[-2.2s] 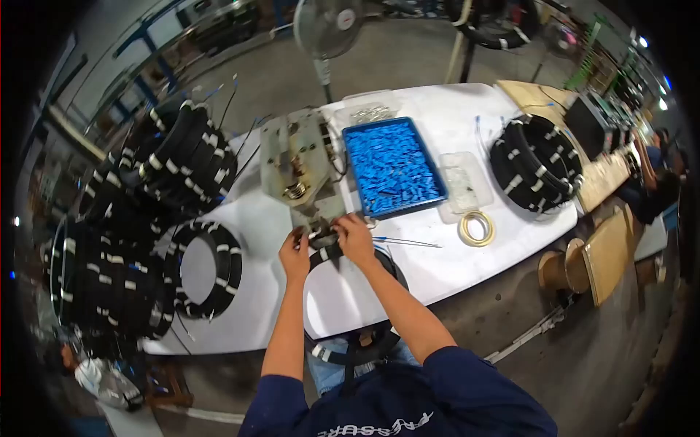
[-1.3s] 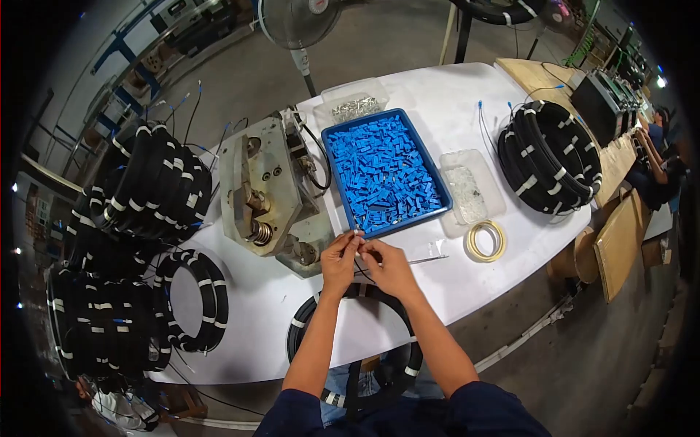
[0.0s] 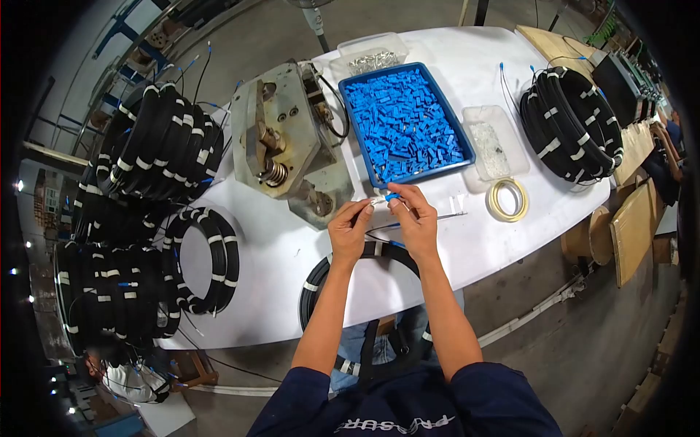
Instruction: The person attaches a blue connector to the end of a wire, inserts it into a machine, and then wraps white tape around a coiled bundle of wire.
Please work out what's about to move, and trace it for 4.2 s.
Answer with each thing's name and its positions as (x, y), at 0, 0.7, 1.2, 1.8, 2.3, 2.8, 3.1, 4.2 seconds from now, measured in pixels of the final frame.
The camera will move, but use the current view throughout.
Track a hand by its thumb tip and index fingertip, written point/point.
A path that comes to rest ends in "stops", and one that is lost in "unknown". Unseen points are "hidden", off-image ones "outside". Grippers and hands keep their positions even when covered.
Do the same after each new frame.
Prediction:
blue plastic connector housing: (390, 197) (371, 217) (369, 220) (367, 224) (372, 221) (375, 219) (379, 216) (376, 210)
left hand: (371, 208)/(371, 202) (357, 220)/(363, 213) (356, 220)/(362, 215) (357, 222)/(362, 215) (362, 224)/(363, 215) stops
right hand: (391, 203)/(388, 187) (374, 224)/(375, 211) (370, 227)/(383, 209) (368, 229)/(373, 218) (371, 227)/(380, 216) (376, 224)/(380, 215) (380, 221)/(383, 211) (376, 213)/(374, 207)

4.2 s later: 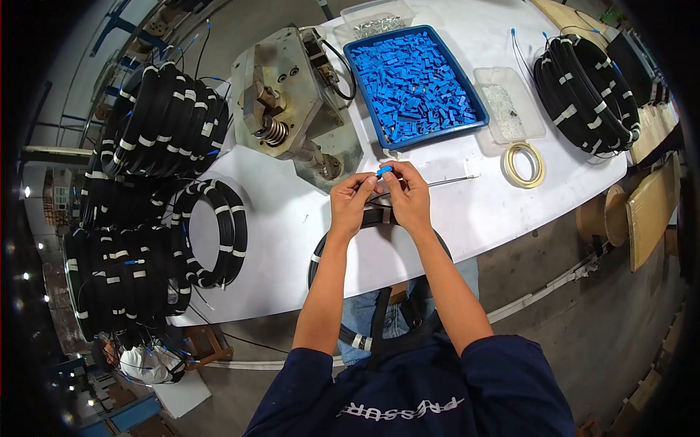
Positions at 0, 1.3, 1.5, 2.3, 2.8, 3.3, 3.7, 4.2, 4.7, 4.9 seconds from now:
black cable coil with white tape bands: (380, 281) (380, 280) (379, 280) (375, 283) (376, 284) (375, 283) (378, 287) (375, 292) (362, 299) (362, 306)
blue plastic connector housing: (385, 170) (387, 170) (388, 168) (339, 160) (336, 136) (384, 97) (427, 98) (388, 147) (337, 210) (334, 219)
left hand: (372, 181)/(376, 176) (380, 178)/(385, 174) (378, 178)/(383, 171) (358, 169)/(359, 151) (409, 206)/(408, 200) (413, 206)/(412, 202) (411, 209)/(409, 207) (375, 181)/(374, 154) (331, 213)/(334, 199) (330, 223)/(332, 210)
right hand: (385, 174)/(383, 167) (388, 175)/(387, 167) (387, 173)/(386, 164) (407, 207)/(410, 204) (411, 178)/(405, 177) (407, 133)/(402, 133) (431, 119)/(422, 117) (405, 163)/(397, 157) (362, 223)/(361, 210) (359, 230)/(360, 217)

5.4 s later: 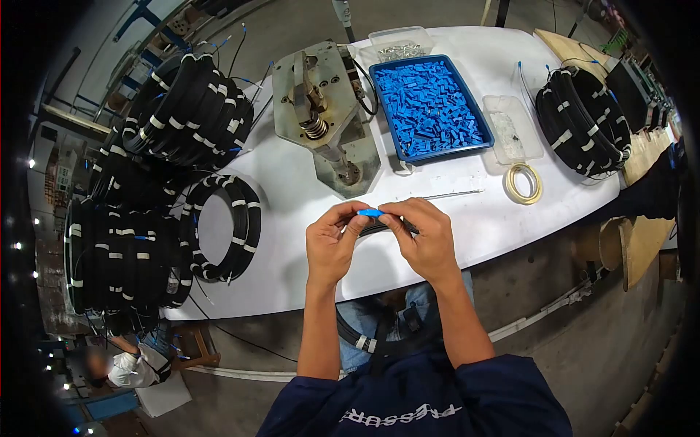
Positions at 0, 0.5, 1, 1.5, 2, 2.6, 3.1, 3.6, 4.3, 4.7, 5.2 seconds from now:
black cable coil with white tape bands: (383, 288) (390, 288) (394, 287) (394, 285) (396, 284) (393, 284) (408, 276) (421, 272) (429, 246) (445, 217) (438, 222)
blue plastic connector housing: (366, 212) (364, 215) (369, 219) (375, 215) (378, 210) (380, 194) (403, 180) (446, 170) (506, 151) (506, 141) (494, 154)
left hand: (365, 218)/(366, 207) (362, 220)/(363, 208) (371, 222)/(372, 212) (378, 218)/(380, 210) (380, 213)/(383, 205) (379, 196)/(384, 191) (406, 182)/(410, 177) (453, 176)/(456, 177) (506, 153)/(508, 159) (500, 142)/(503, 151) (493, 155)/(496, 159)
right hand: (385, 219)/(385, 210) (391, 221)/(390, 211) (390, 223)/(392, 215) (394, 219)/(396, 215) (395, 217)/(397, 213) (401, 211)/(402, 202) (423, 202)/(420, 196) (447, 192)/(440, 188) (494, 174)/(490, 169) (516, 150)/(513, 145) (518, 144)/(516, 140)

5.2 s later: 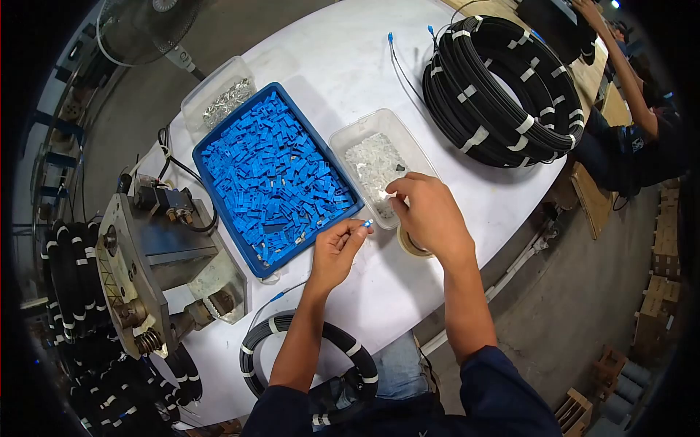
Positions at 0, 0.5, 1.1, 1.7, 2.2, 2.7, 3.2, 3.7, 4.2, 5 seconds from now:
black cable coil with white tape bands: (308, 368) (308, 369) (308, 371) (303, 374) (302, 372) (299, 371) (301, 371) (301, 372) (299, 374) (281, 392)
blue plastic connector housing: (366, 224) (365, 227) (360, 230) (359, 238) (363, 240) (363, 240) (359, 233) (354, 230) (350, 227) (211, 310)
small clear dust cap: hidden hidden (365, 223) (362, 236) (367, 237) (367, 237) (364, 227) (359, 225) (355, 222) (205, 306)
left hand: (363, 230)/(371, 229) (357, 231)/(369, 233) (352, 234)/(363, 237) (352, 242)/(364, 236) (353, 242)/(370, 239) (353, 241)/(370, 244) (351, 239)/(366, 232) (345, 236)/(362, 231) (342, 233)/(358, 226) (212, 320)/(228, 311)
right hand: (397, 200)/(393, 192) (391, 203)/(389, 204) (374, 230)/(365, 218) (368, 238)/(365, 228) (374, 235)/(370, 226) (375, 234)/(369, 226) (367, 236)/(365, 217) (359, 235)/(359, 217) (354, 235)/(354, 223) (277, 333)/(276, 304)

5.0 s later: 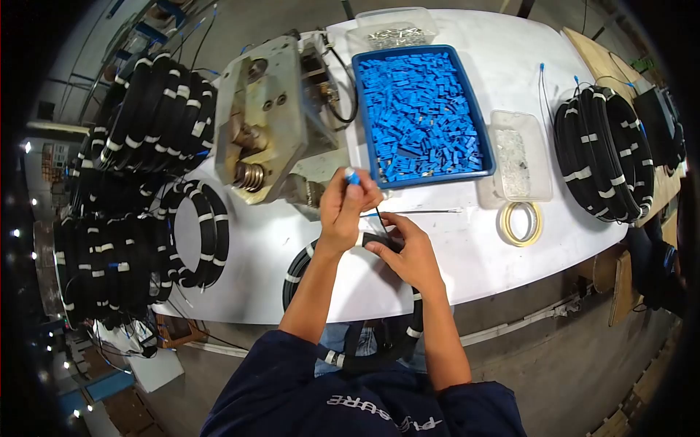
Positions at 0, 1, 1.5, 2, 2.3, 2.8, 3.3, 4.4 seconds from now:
black cable coil with white tape bands: (353, 302) (340, 310) (334, 309) (331, 297) (324, 306) (333, 308) (333, 309) (318, 300)
blue plastic connector housing: (352, 178) (279, 270) (257, 264) (254, 302) hidden hidden hidden (224, 264)
left hand: (353, 187)/(366, 188) (293, 276)/(290, 276) (315, 265)/(304, 237) (282, 269)/(267, 255) (271, 285)/(256, 269) (278, 282)/(268, 269) (312, 237)/(313, 226) (290, 217)/(293, 213)
right hand: (373, 243)/(384, 216) (349, 254)/(349, 236) (324, 255)/(319, 235) (349, 246)/(339, 224) (327, 248)/(308, 231) (316, 230)/(315, 219) (319, 228)/(326, 223) (326, 218)/(331, 210)

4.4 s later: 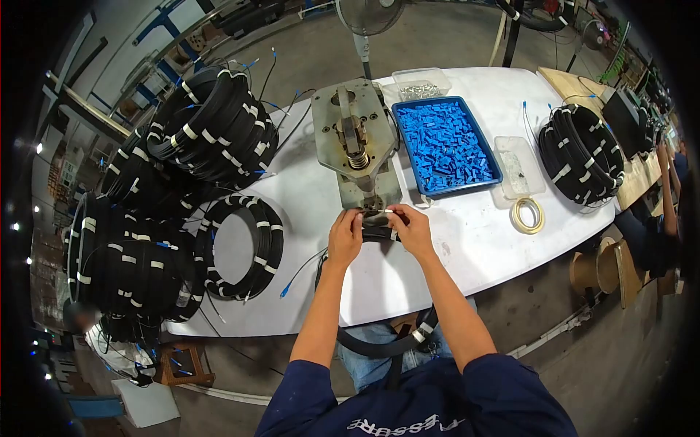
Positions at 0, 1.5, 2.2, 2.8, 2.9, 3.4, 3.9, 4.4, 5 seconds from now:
right hand: (387, 217)/(389, 212) (383, 207)/(381, 202) (383, 205)/(382, 199) (381, 203)/(381, 203) stops

